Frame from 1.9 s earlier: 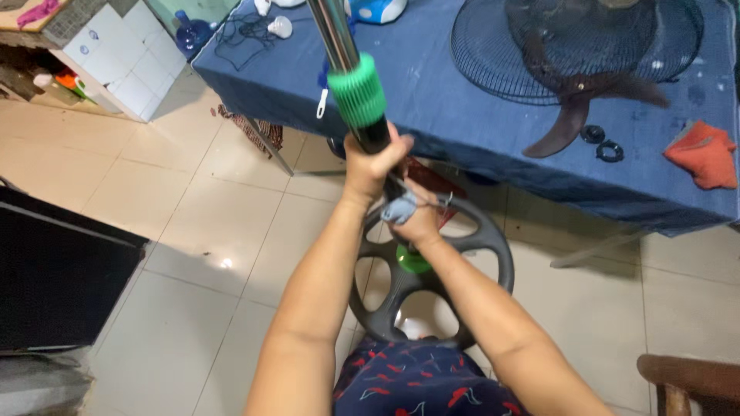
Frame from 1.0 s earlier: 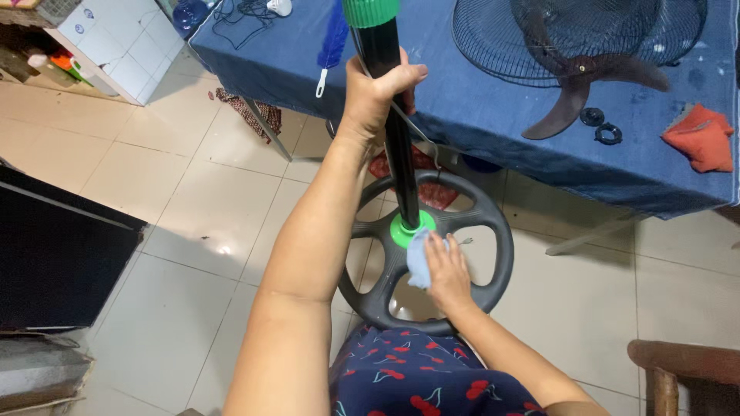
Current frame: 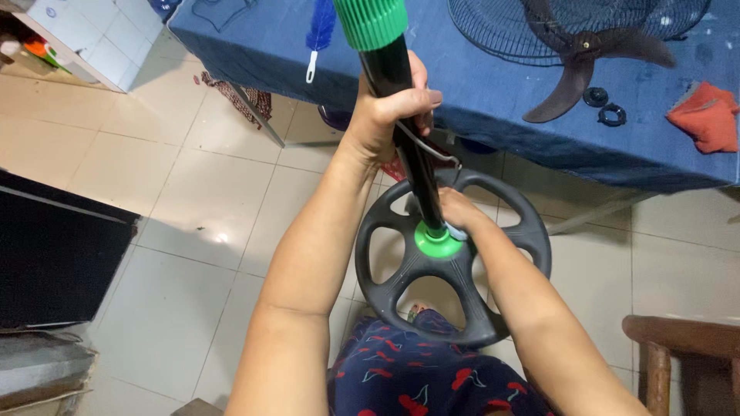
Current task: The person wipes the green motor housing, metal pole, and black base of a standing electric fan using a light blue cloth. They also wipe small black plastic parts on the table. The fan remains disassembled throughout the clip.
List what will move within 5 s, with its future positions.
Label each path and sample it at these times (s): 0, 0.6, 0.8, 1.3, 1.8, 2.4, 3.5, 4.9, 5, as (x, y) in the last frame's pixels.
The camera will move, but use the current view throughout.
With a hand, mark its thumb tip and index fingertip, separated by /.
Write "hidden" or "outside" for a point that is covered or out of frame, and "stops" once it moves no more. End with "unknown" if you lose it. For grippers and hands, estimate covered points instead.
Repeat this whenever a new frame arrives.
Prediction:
green and black standing fan: (419, 168) (418, 175) (411, 171) (407, 157) (400, 156) (411, 169) (405, 174) (430, 179) (426, 186)
light blue cloth: (456, 230) (450, 239) (443, 237) (446, 223) (387, 254) (399, 264) (458, 220) (525, 208) (527, 219)
left hand: (436, 100)/(418, 91) (436, 98)/(421, 93) (439, 101)/(422, 94) (434, 99)/(417, 91) (429, 100)/(412, 96) (430, 97)/(417, 86) (424, 108)/(411, 96) (419, 127)/(414, 117) (420, 127)/(411, 117)
right hand: (424, 207)/(417, 207) (431, 274)/(445, 218) (422, 262)/(429, 212) (430, 244)/(435, 221) (389, 257)/(389, 233) (405, 272)/(399, 255) (471, 229)/(465, 211) (528, 217)/(537, 199) (529, 232)/(538, 214)

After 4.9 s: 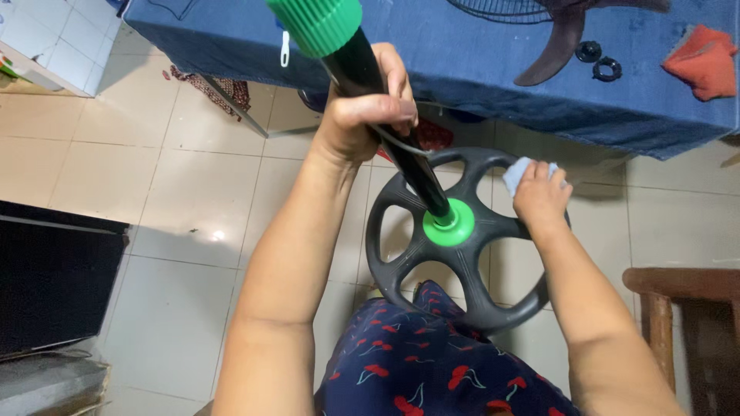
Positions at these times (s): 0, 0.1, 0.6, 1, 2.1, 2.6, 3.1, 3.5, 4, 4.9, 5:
green and black standing fan: (414, 164) (411, 172) (401, 181) (410, 183) (400, 175) (395, 168) (385, 169) (405, 151) (414, 138) (430, 152) (427, 153)
light blue cloth: (523, 174) (525, 187) (483, 294) (453, 263) (382, 269) (382, 236) (402, 205) (402, 212) (409, 225) (425, 255) (435, 243)
left hand: (396, 105)/(389, 93) (397, 105)/(386, 93) (402, 98)/(392, 86) (421, 100)/(408, 87) (423, 93)/(410, 81) (419, 96)/(402, 86) (416, 101)/(400, 94) (436, 139)/(416, 132) (428, 178)/(419, 171) (429, 214)/(424, 200) (429, 216)/(425, 202)
right hand: (526, 184)/(534, 164) (528, 200)/(537, 180) (479, 308)/(480, 280) (456, 283)/(446, 255) (392, 279)/(378, 269) (396, 247)/(382, 223) (388, 205)/(392, 185) (387, 204)/(390, 181) (391, 224)/(400, 198) (424, 253)/(426, 224) (431, 233)/(425, 219)

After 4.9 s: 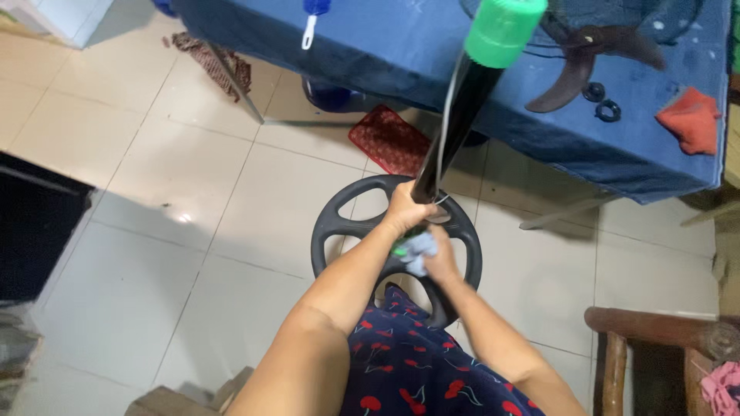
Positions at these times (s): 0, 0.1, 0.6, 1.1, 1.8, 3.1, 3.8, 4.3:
green and black standing fan: (444, 150) (442, 151) (456, 152) (481, 127) (482, 118) (490, 109) (497, 116) (500, 111)
light blue cloth: (419, 251) (427, 241) (396, 195) (401, 162) (359, 175) (402, 257) (318, 195) (369, 312)
left hand: (434, 208)/(431, 194) (435, 209)/(432, 196) (438, 210)/(435, 196) (468, 184)/(460, 158) (469, 172)/(460, 158) (476, 163)/(469, 144) (483, 163)/(477, 140) (487, 170)/(480, 153)
right hand: (418, 248)/(424, 221) (425, 232)/(421, 218) (409, 207)/(400, 191) (415, 168)/(414, 146) (378, 175)/(363, 163) (406, 267)/(398, 238) (327, 195)/(316, 166) (353, 287)/(348, 279)

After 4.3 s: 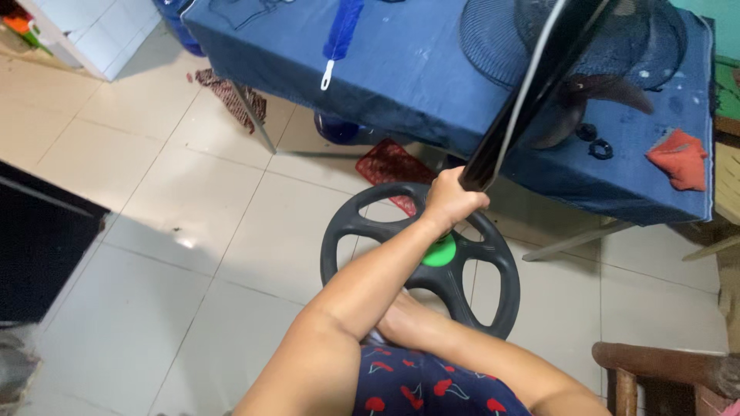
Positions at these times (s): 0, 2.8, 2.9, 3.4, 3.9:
green and black standing fan: (495, 148) (500, 134) (510, 140) (514, 134) (518, 124)
light blue cloth: (376, 335) hidden outside outside outside
left hand: (485, 201)/(479, 185) (458, 171)/(470, 193) (455, 169)/(467, 196) (482, 79)/(524, 125) outside/(585, 12)

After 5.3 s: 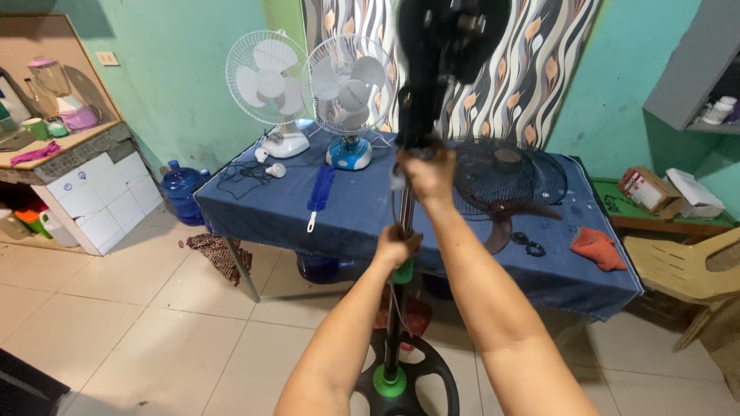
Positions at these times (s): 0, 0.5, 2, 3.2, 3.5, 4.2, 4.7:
green and black standing fan: (404, 248) (379, 240) (382, 198) (371, 149) (370, 164) (350, 147) (370, 202)
light blue cloth: (400, 173) (378, 229) hidden (427, 253) (408, 212) (412, 219) (405, 291)
left hand: (421, 234)/(413, 236) (408, 233)/(401, 222) (373, 270)/(377, 264) (370, 251)/(369, 239) (387, 225)/(373, 219) (383, 219)/(368, 213) (380, 279)/(372, 260)
right hand: (400, 151)/(406, 141) (379, 210)/(388, 201) (378, 280)/(389, 269) (443, 243)/(433, 243) (403, 213)/(413, 204) (416, 220)/(407, 228) (409, 268)/(402, 269)

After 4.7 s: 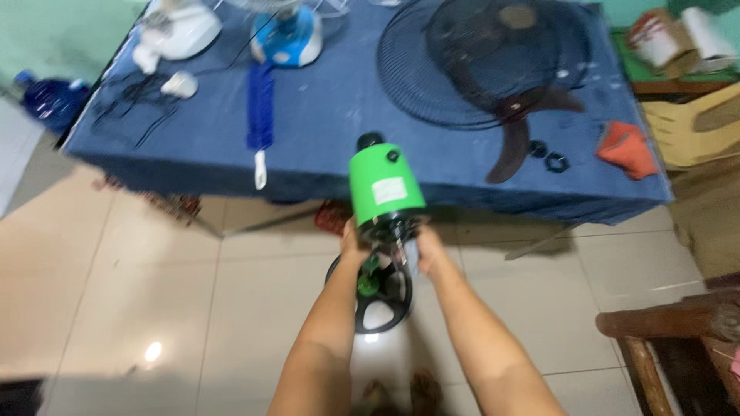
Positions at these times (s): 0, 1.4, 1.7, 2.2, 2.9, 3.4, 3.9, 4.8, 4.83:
green and black standing fan: (379, 240) (391, 326) (391, 326) (391, 326) (391, 326) (391, 326) (391, 326) (392, 277) (392, 281)
light blue cloth: (410, 254) (381, 331) (370, 309) (374, 317) (352, 342) (322, 232) (414, 166) (445, 198) (445, 201)
left hand: (373, 236)/(358, 212) (384, 295)/(387, 286) (358, 272)/(362, 269) (345, 263)/(352, 267) (291, 272)/(321, 267) (306, 260)/(315, 255) (337, 155)/(338, 147) (390, 176)/(393, 157) (390, 177)/(392, 157)
right hand: (412, 223)/(402, 225) (368, 298)/(367, 297) (356, 291)/(359, 255) (367, 304)/(358, 265) (340, 329)/(343, 328) (314, 195)/(325, 195) (438, 133)/(433, 132) (471, 177)/(466, 175) (470, 180)/(464, 178)

